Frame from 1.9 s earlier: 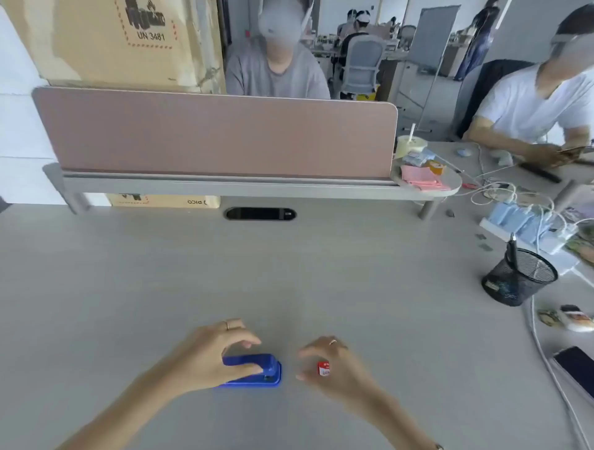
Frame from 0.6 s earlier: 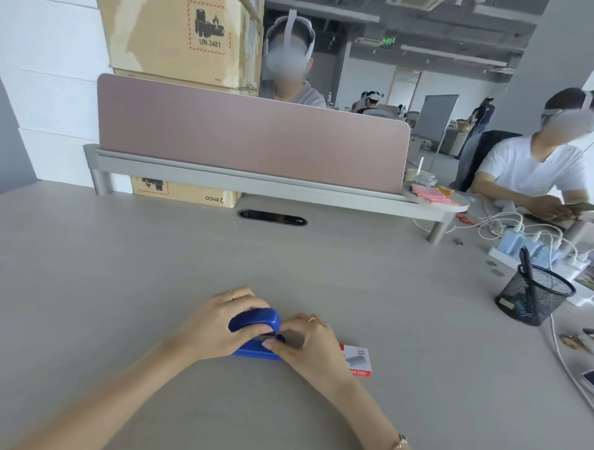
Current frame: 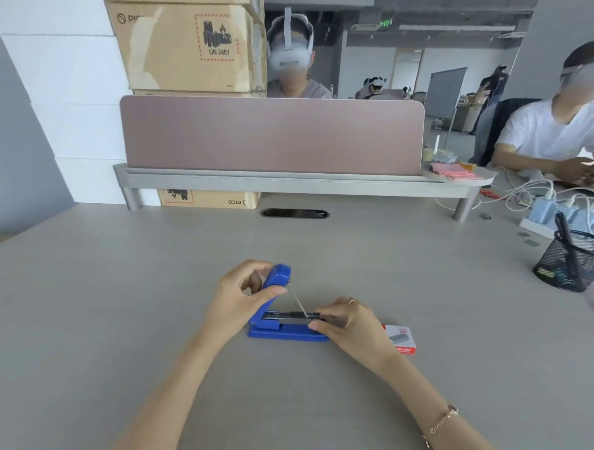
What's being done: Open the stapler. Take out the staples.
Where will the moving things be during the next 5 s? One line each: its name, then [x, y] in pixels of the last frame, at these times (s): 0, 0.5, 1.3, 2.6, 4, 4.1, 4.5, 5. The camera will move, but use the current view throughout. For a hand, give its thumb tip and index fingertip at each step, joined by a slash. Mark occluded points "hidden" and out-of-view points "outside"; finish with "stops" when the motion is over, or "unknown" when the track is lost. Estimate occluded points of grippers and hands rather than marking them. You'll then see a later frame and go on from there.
red and white staple box: [398, 339] [398, 339] [398, 339] [404, 330] [408, 330] [408, 330] [411, 330] [403, 331]
strip of silver staples: hidden hidden hidden hidden [366, 326] [366, 326] [366, 327] [360, 296]
left hand: [284, 288]/[281, 275] [216, 310]/[216, 294] [217, 298]/[214, 276] [379, 336]/[372, 312] [379, 335]/[362, 313] [380, 336]/[362, 313] [373, 314]/[362, 319] [357, 281]/[354, 294]
right hand: [311, 319]/[310, 316] [315, 320]/[320, 325] [352, 295]/[348, 294] [400, 342]/[402, 320] [390, 341]/[395, 318] [390, 341]/[395, 318] [388, 341]/[393, 313] [355, 301]/[362, 295]

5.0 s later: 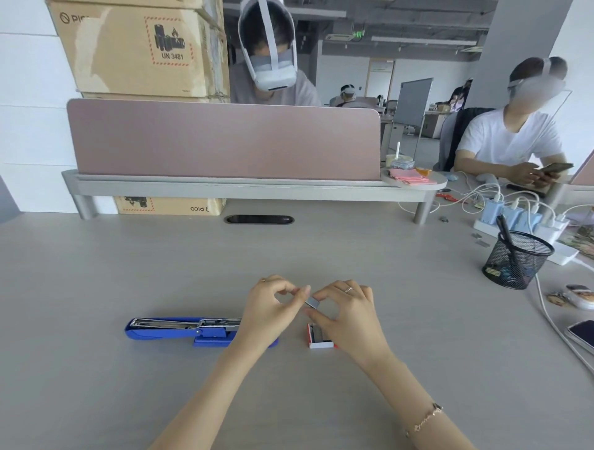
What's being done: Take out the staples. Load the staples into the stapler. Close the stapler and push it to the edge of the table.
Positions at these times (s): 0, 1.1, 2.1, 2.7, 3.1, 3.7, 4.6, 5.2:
blue stapler: [206, 331] [206, 331] [206, 331] [208, 336] [197, 341] [197, 341] [228, 334] [225, 336]
strip of silver staples: [311, 302] [258, 309] [256, 321] [254, 322] [254, 322] [254, 322] hidden hidden
left hand: [308, 287]/[305, 301] [253, 312]/[255, 307] [254, 324]/[255, 319] [233, 329]/[237, 318] [163, 343]/[168, 325] [168, 300]/[171, 278] [242, 325]/[246, 310] [232, 330]/[236, 317]
right hand: [305, 308]/[313, 301] [261, 313]/[263, 308] [259, 323]/[259, 314] [258, 341]/[262, 319] [260, 338]/[263, 324] [261, 337]/[264, 322] [262, 337]/[265, 324] [256, 314]/[256, 304]

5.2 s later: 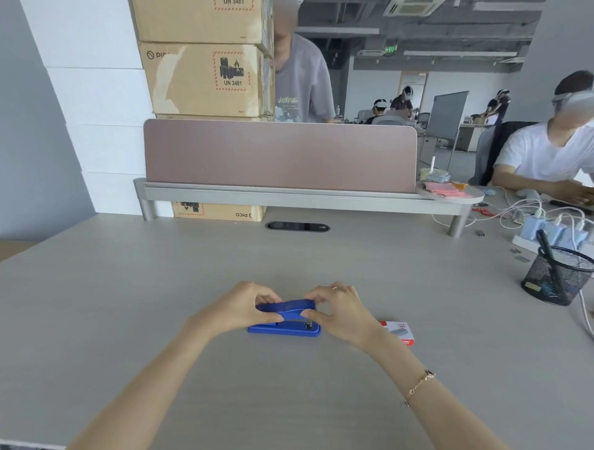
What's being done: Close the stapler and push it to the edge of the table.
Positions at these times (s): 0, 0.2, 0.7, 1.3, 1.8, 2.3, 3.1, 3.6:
blue stapler: [287, 317] [286, 320] [286, 320] [286, 315] [296, 283] [304, 252] [310, 230] [311, 227]
left hand: [281, 319]/[285, 309] [283, 322]/[287, 310] [284, 322]/[287, 311] [263, 323]/[268, 311] [275, 291]/[278, 283] [288, 260]/[290, 251] [296, 238]/[297, 230] [299, 235]/[299, 232]
right hand: [303, 307]/[303, 299] [305, 313]/[303, 306] [305, 313]/[305, 308] [314, 329]/[314, 310] [318, 296]/[320, 286] [322, 264]/[326, 259] [326, 239]/[329, 238] [327, 236]/[329, 235]

